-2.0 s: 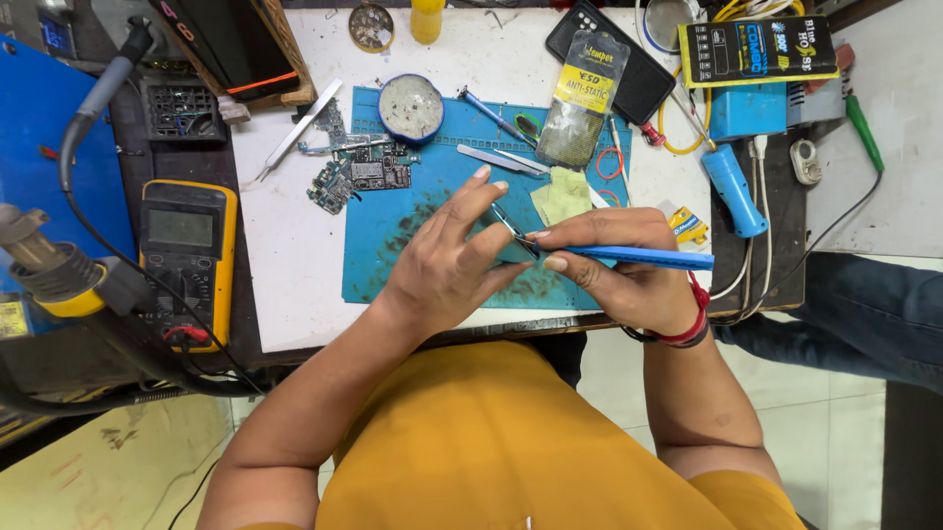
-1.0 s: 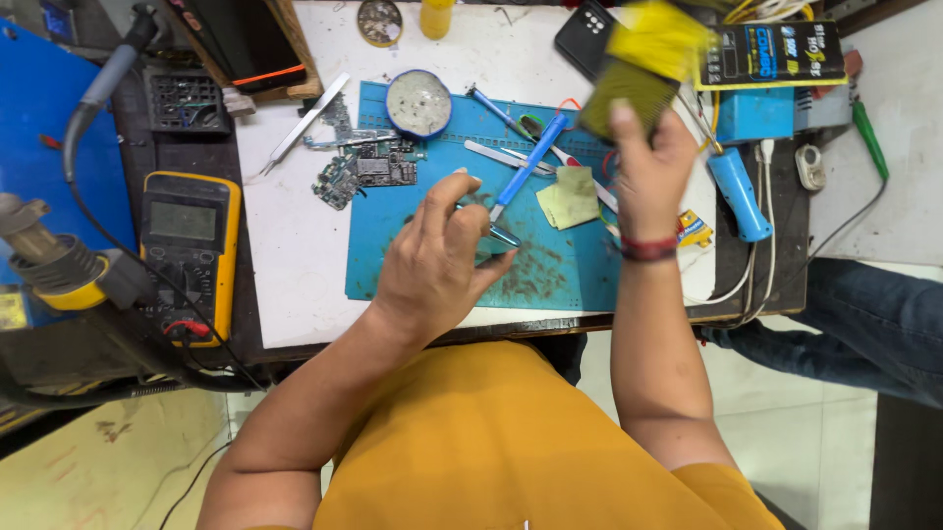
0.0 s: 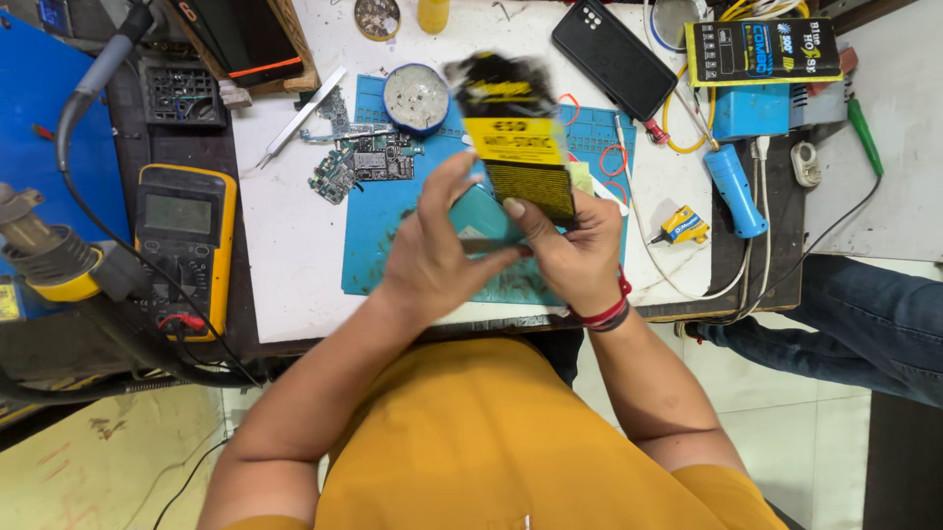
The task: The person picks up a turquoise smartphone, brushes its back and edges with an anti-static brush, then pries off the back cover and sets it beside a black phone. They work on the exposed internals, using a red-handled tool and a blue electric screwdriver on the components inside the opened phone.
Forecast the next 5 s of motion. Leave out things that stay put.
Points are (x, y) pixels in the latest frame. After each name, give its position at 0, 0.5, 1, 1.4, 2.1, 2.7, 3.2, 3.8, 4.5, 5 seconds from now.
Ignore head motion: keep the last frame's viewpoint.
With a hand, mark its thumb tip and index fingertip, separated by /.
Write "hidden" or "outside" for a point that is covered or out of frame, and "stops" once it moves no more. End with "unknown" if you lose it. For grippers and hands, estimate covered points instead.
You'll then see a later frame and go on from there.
turquoise smartphone: (474, 221) (461, 322) (468, 330) (476, 348) (471, 358) (464, 337) stops
yellow and black anti-static sheet: (516, 141) (546, 214) (545, 237) (511, 272) (538, 307) (545, 290) (538, 292) (573, 225) (587, 260) (582, 275)
left hand: (514, 254)/(463, 172) (461, 269)/(500, 320) (486, 271)/(507, 330) (500, 294)/(512, 353) (465, 307)/(508, 365) (451, 276)/(498, 344) (460, 273)/(501, 331) (476, 280)/(502, 351) (468, 277)/(505, 334) (468, 277)/(504, 327)
right hand: (513, 206)/(511, 189) (523, 284)/(513, 276) (520, 284)/(516, 274) (523, 315)/(529, 297) (542, 371)/(539, 346) (538, 345)/(534, 315) (528, 341)/(513, 317) (536, 263)/(531, 239) (537, 278)/(542, 258) (533, 285)/(540, 265)

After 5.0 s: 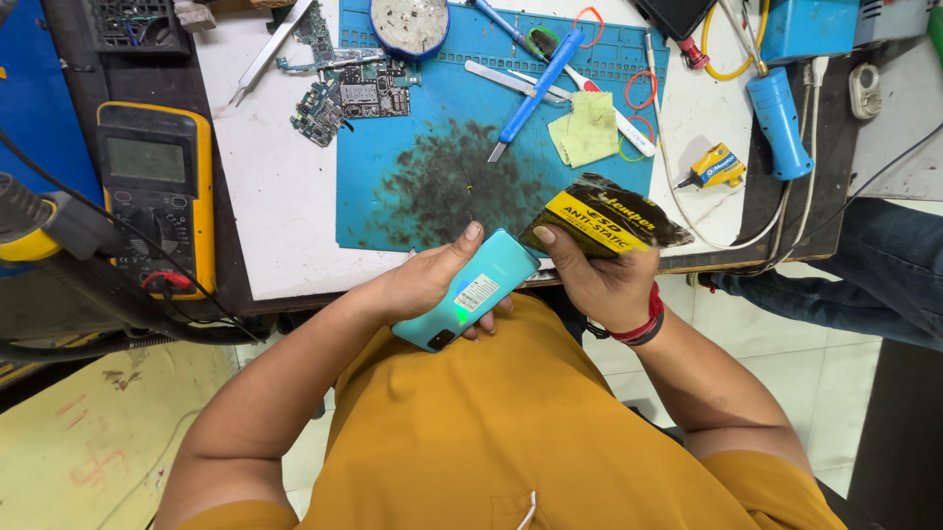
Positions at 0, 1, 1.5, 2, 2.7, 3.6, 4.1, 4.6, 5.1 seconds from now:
yellow and black anti-static sheet: (601, 221) (570, 243) (563, 259) (567, 183) (568, 209) (537, 339) (634, 220) (623, 226) (603, 247)
left hand: (472, 224)/(512, 278) (469, 222)/(506, 273) (472, 236)/(503, 285) (459, 227)/(506, 281) (473, 245)/(505, 299) (484, 252)/(507, 311) (476, 240)/(510, 294) stops
right hand: (545, 232)/(553, 210) (526, 244)/(537, 220) (521, 261)/(529, 242) (536, 272)/(525, 257) (540, 298)/(534, 290) (555, 353)/(538, 339) (561, 277)/(554, 264) (557, 282)/(554, 258) (550, 285)/(551, 259)

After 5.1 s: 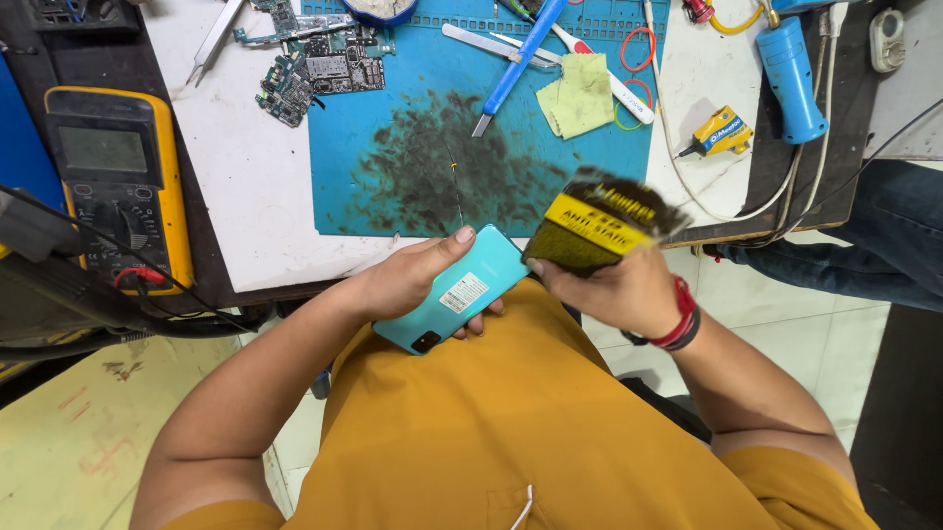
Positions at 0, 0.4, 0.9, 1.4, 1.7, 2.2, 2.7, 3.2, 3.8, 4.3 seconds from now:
turquoise smartphone: (452, 290) (453, 291) (452, 291) (453, 291) (457, 296) (465, 298) (472, 327) (442, 264) (414, 168) (412, 166)
yellow and black anti-static sheet: (597, 224) (604, 249) (593, 259) (564, 262) (596, 199) (563, 178) (515, 255) (554, 179) (558, 159) (535, 206)
left hand: (466, 227)/(498, 278) (465, 228)/(500, 277) (464, 227)/(497, 275) (467, 227)/(500, 276) (476, 235)/(495, 300) (511, 309)/(491, 321) (502, 358)/(494, 340) (315, 239)/(459, 241) (396, 175)/(465, 111) (301, 150)/(451, 112)
right hand: (541, 266)/(542, 239) (540, 265)/(545, 244) (545, 268)/(541, 255) (539, 267)/(543, 258) (534, 260)/(536, 238) (532, 264)/(533, 240) (556, 326)/(558, 304) (552, 260)/(539, 253) (506, 247)/(499, 233) (475, 282)/(470, 266)

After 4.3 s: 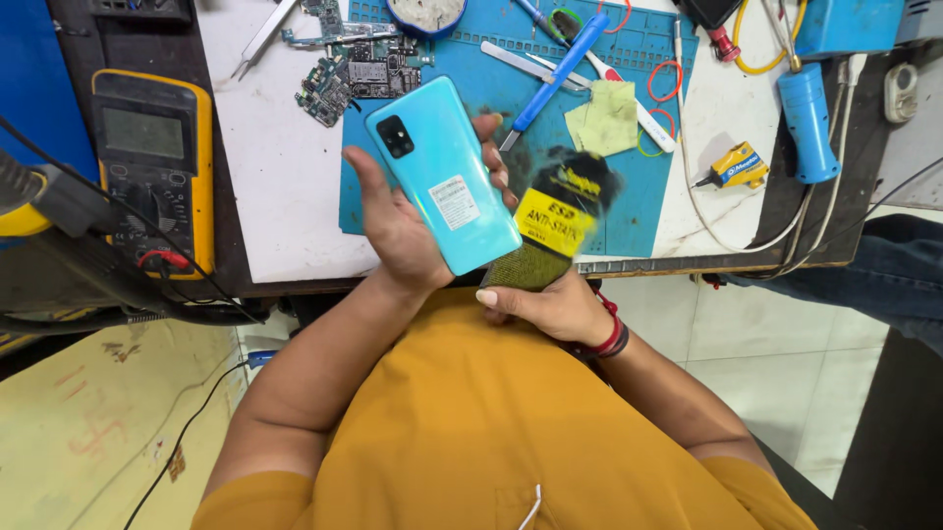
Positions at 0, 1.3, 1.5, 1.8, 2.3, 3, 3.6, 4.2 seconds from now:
turquoise smartphone: (443, 175) (477, 259) (484, 278) (498, 290) (506, 298) (520, 291) (528, 297) (530, 302)
yellow and black anti-static sheet: (554, 224) (554, 263) (569, 270) (591, 246) (605, 229) (585, 184) (536, 198) (516, 201)
left hand: (340, 151)/(486, 128) (437, 207)/(477, 173) (477, 229)/(492, 221) (506, 242)/(522, 239) (516, 252)/(531, 249) (472, 217)/(575, 255) (492, 222)/(580, 276) (490, 232)/(578, 279)
right hand: (490, 292)/(485, 277) (524, 285)/(523, 252) (526, 283)/(531, 261) (543, 261)/(542, 234) (558, 246)/(556, 233) (568, 225)/(561, 205) (535, 236)/(519, 211) (512, 236)/(514, 218)

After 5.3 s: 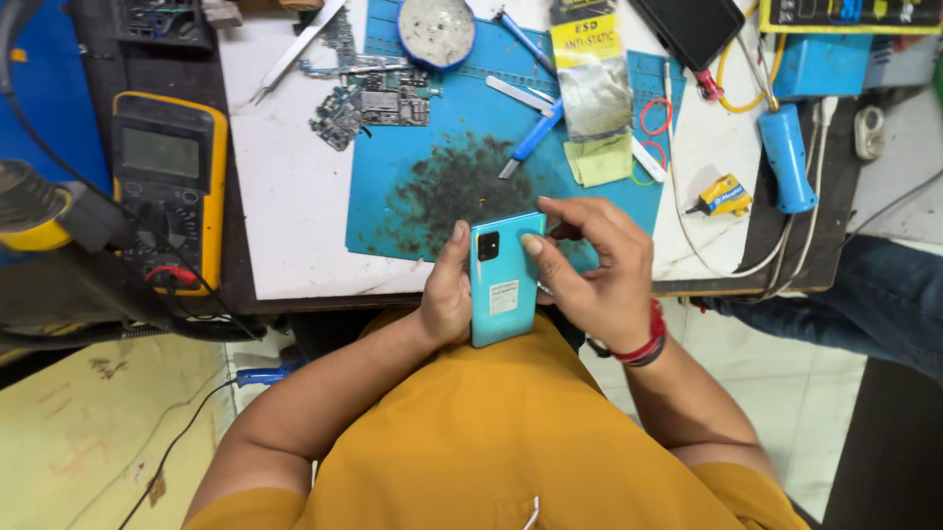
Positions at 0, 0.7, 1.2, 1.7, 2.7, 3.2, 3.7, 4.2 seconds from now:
turquoise phone back cover: hidden (511, 288) (514, 296) (512, 295) (510, 303) (508, 297) (510, 309) (506, 313)
left hand: (455, 224)/(538, 232) (455, 237)/(538, 248) (463, 242)/(542, 261) (465, 238)/(540, 265) (469, 238)/(536, 263) (454, 238)/(529, 248) (460, 235)/(541, 256) (458, 239)/(539, 255)
right hand: (537, 243)/(548, 211) (537, 272)/(559, 247) (528, 272)/(538, 262) (527, 269)/(536, 261) (523, 283)/(539, 287) (514, 293)/(523, 280) (503, 307)/(513, 308) (500, 316)/(512, 319)

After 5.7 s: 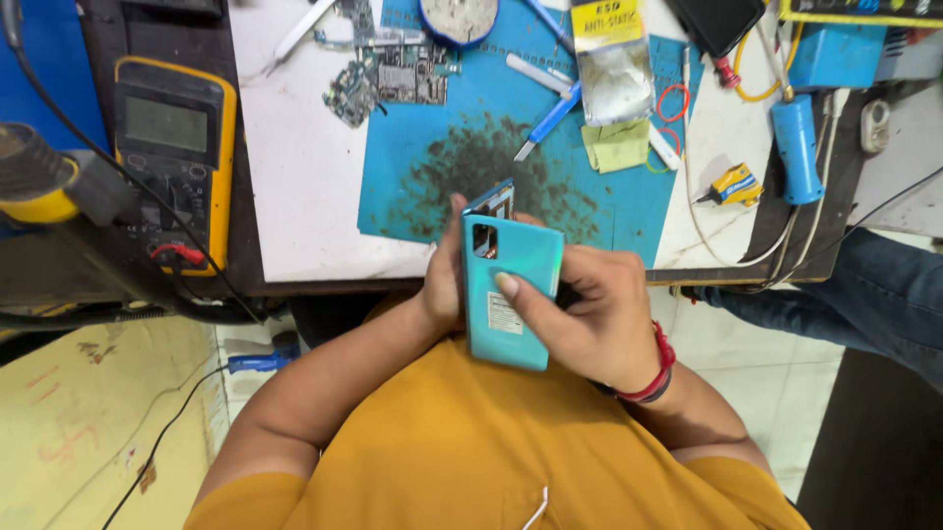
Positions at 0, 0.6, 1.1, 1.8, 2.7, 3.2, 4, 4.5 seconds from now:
turquoise smartphone: (486, 243) (474, 210) (471, 203) (477, 209) (447, 194) (449, 202) (504, 186) (496, 183)
turquoise phone back cover: (511, 291) (612, 219) (607, 225) (697, 48) (700, 7) stops
small yellow cloth: (616, 146) (616, 146) (616, 146) (616, 146) (616, 146) (638, 127) (615, 135) (611, 136)
left hand: (455, 203)/(534, 235) (486, 198)/(488, 169) (476, 202)/(469, 183) (400, 142)/(499, 176) (400, 156)/(477, 126) (451, 185)/(468, 157) (511, 220)/(510, 150) (483, 226)/(463, 134)
right hand: (510, 287)/(512, 271) (570, 225)/(573, 217) (573, 236)/(577, 233) (654, 135)/(675, 74) (502, 236)/(488, 226) (528, 156)/(545, 119) (611, 156)/(622, 148) (693, 79)/(715, 68)

